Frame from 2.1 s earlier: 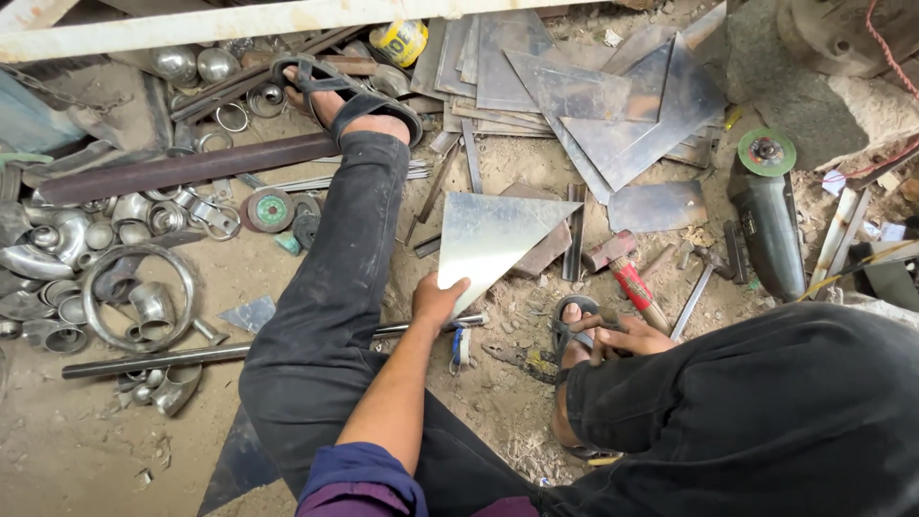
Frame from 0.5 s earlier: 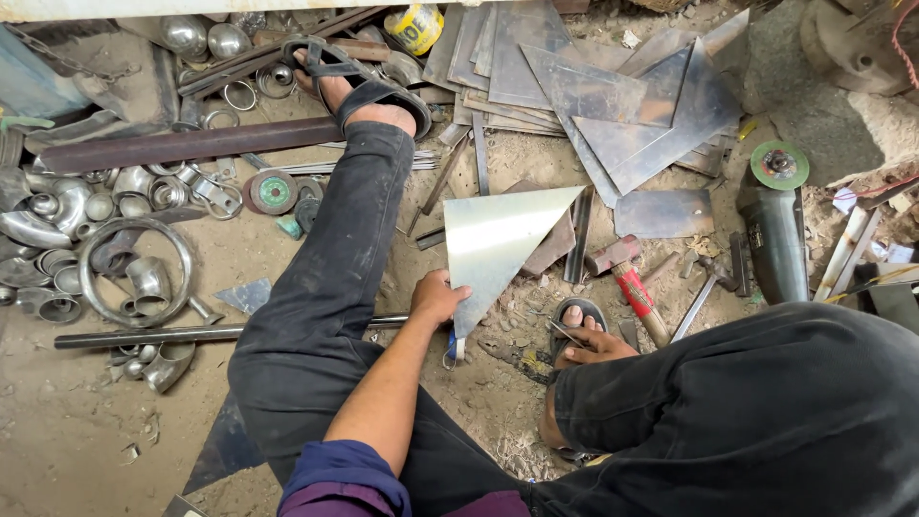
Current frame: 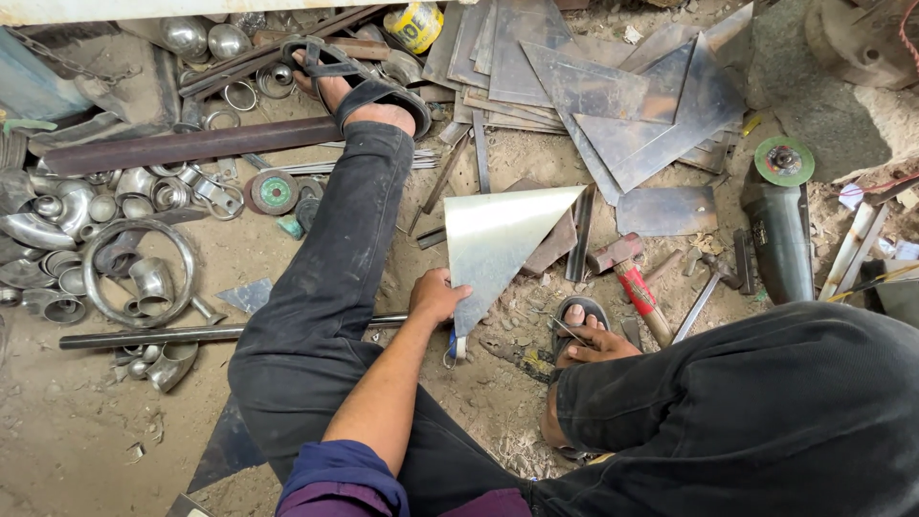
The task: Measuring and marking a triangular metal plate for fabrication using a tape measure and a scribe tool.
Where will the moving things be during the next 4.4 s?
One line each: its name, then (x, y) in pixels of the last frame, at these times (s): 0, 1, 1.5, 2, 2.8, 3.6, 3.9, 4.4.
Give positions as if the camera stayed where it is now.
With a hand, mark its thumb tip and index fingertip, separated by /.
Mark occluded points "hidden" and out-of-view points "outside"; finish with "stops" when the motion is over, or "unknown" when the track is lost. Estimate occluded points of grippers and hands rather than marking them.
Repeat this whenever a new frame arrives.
blue and white tape measure: (455, 345) (455, 345) (455, 345) (455, 345) (457, 330) (554, 356) (570, 319) (566, 318)
thin metal scribe: (572, 332) (568, 330) (568, 331) (566, 329) (576, 333) hidden hidden (524, 312)
left hand: (469, 292)/(461, 284) (459, 280)/(452, 269) (458, 278)/(449, 262) (449, 268)/(432, 244) (472, 352)/(472, 341) (534, 379)/(544, 341) (578, 351)/(568, 312) (545, 324)/(535, 308)
right hand: (637, 371)/(618, 368) (626, 374)/(609, 369) (620, 378)/(603, 372) (583, 344)/(567, 337) (587, 342)/(580, 330) (560, 333)/(545, 339) (593, 290)/(557, 300) (561, 320)/(551, 316)

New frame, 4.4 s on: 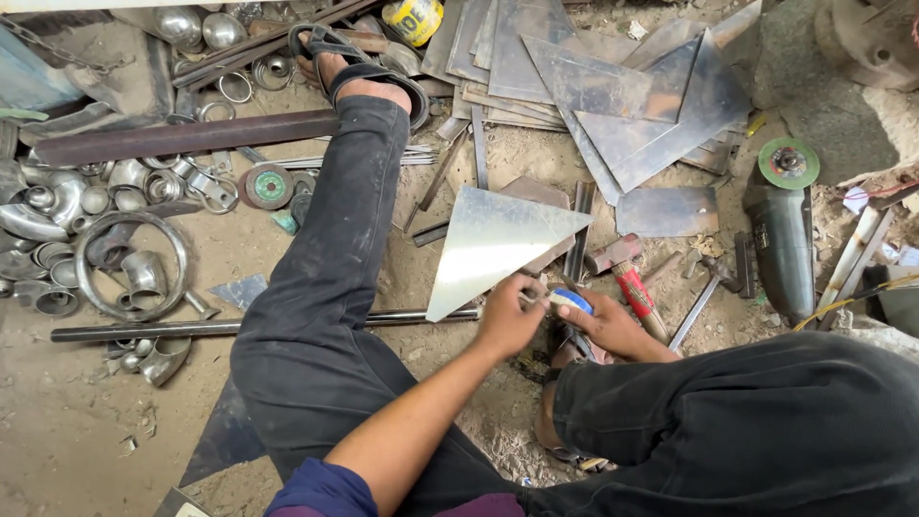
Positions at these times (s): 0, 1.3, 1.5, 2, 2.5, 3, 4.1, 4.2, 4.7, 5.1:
blue and white tape measure: (570, 303) (655, 282) (654, 286) (552, 257) (572, 266) (631, 285) stops
thin metal scribe: (528, 297) (427, 212) (426, 214) (424, 213) (422, 211) (420, 211) (419, 205) (418, 205) (418, 206) hidden
left hand: (549, 309)/(539, 293) (459, 233)/(451, 216) (455, 229)/(451, 216) (454, 215)/(452, 215) (458, 230)/(452, 218) (457, 222)/(451, 210) (455, 216)/(446, 207) stops
right hand: (565, 306)/(555, 301) (636, 293)/(644, 261) (633, 291)/(642, 262) (533, 266)/(543, 241) (553, 280)/(557, 240) (614, 301)/(617, 262) stops

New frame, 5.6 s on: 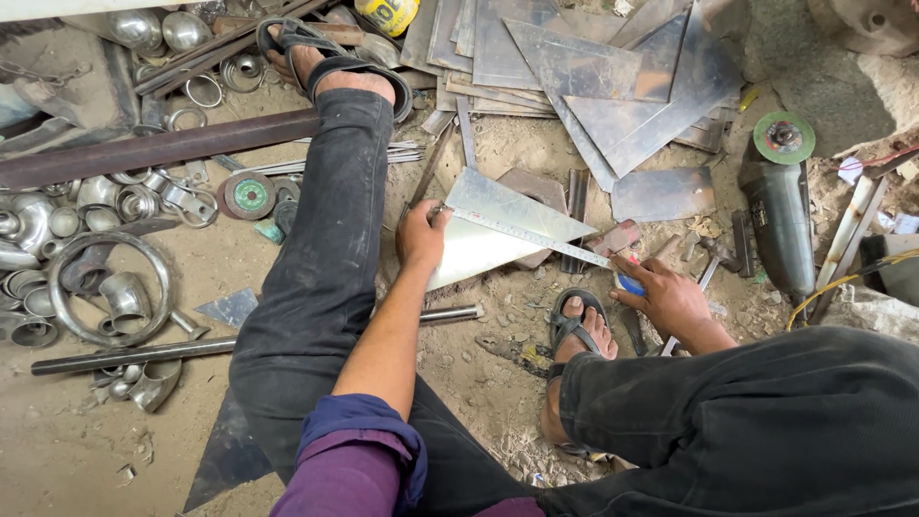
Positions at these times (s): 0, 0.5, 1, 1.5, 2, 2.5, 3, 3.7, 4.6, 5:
left hand: (449, 217)/(439, 203) (447, 216)/(439, 203) (447, 217)/(438, 204) (448, 217)/(440, 210) (453, 226)/(435, 216) (452, 226)/(443, 216) (436, 202)/(426, 200) (406, 276)/(405, 263) (430, 283)/(414, 266) (429, 282)/(413, 263)

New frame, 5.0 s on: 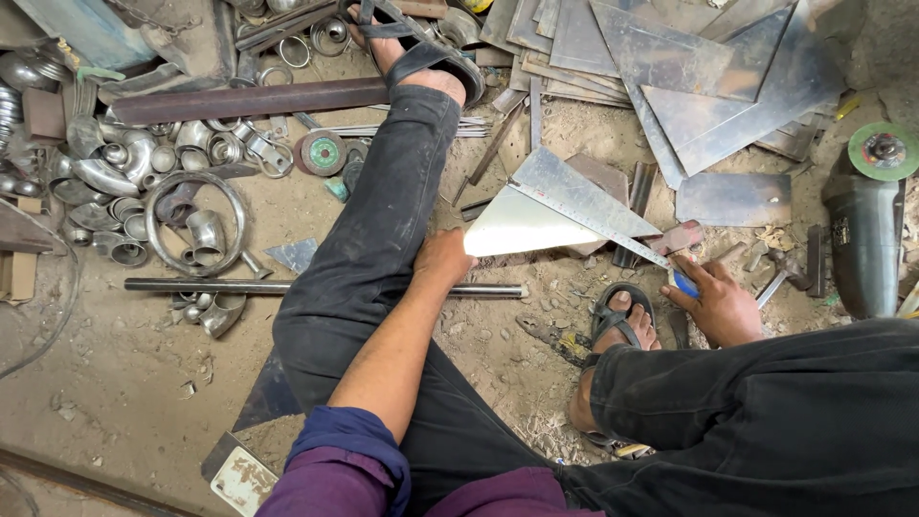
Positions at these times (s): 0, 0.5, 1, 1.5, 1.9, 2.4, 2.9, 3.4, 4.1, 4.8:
left hand: (475, 261)/(461, 241) (476, 262)/(462, 245) (477, 262)/(462, 244) (476, 264)/(462, 246) (475, 263)/(460, 244) (474, 263)/(459, 243) (476, 261)/(461, 240) (477, 262)/(461, 239) (472, 248)/(460, 221) (495, 252)/(468, 206)

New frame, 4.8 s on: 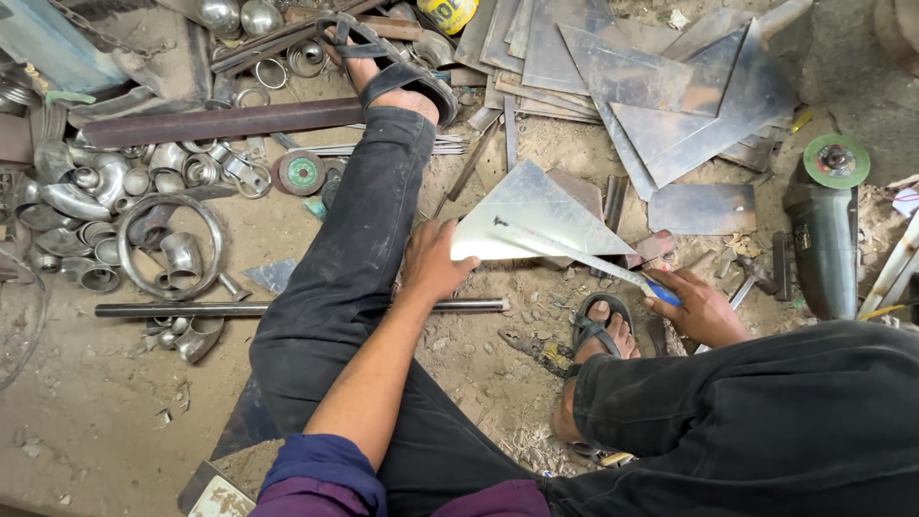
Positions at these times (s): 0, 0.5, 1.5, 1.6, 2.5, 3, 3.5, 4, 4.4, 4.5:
triangular shiny metal plate: (536, 224) (530, 225) (530, 225) (530, 225) (530, 225) (530, 225) (530, 225) (530, 225) (519, 226) (517, 227)
blue and white tape measure: (662, 293) (634, 286) (628, 278) (629, 278) (625, 281) (624, 280) (642, 276) (631, 274) (617, 254) (614, 252)
thin metal scribe: hidden (415, 254) (412, 232) (413, 233) hidden hidden hidden hidden hidden hidden
left hand: (475, 264)/(447, 219) (450, 288)/(434, 273) (449, 264)/(440, 244) (450, 264)/(439, 242) (450, 267)/(441, 241) (450, 266)/(439, 241) (443, 253)/(438, 239) (443, 244)/(439, 233) (445, 249)/(443, 243) (444, 247)/(441, 243)
right hand: (646, 301)/(650, 269) (621, 300)/(616, 266) (614, 289)/(611, 257) (615, 291)/(613, 259) (607, 292)/(608, 259) (608, 291)/(609, 259) (627, 288)/(627, 256) (615, 287)/(614, 256) (603, 268)/(603, 240) (598, 266)/(597, 237)

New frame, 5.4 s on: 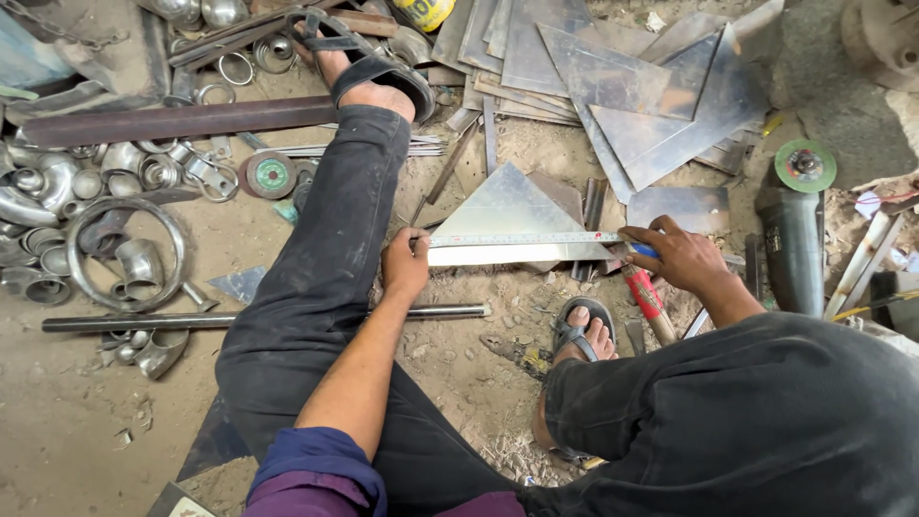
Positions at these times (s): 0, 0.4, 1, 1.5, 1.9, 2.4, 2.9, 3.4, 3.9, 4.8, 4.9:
blue and white tape measure: (642, 250) (640, 249) (637, 246) (659, 231) (735, 171) (651, 232) (643, 233) (638, 226) (643, 214) (628, 243) (618, 252)
left hand: (427, 238)/(424, 234) (425, 238)/(423, 234) (423, 238)/(421, 231) (431, 244)/(427, 232) (432, 241)/(429, 231) (426, 239)/(424, 228) (423, 235)/(420, 222) (424, 232)/(424, 224) (421, 228)/(421, 219) (463, 239)/(466, 232) (482, 252)/(484, 244)
right hand: (625, 260)/(624, 231) (622, 261)/(623, 233) (621, 258)/(619, 230) (640, 250)/(630, 212) (715, 193)/(711, 150) (635, 242)/(636, 211) (627, 248)/(627, 218) (621, 240)/(618, 207) (625, 234)/(619, 196) (614, 269)/(620, 210) (604, 282)/(614, 248)

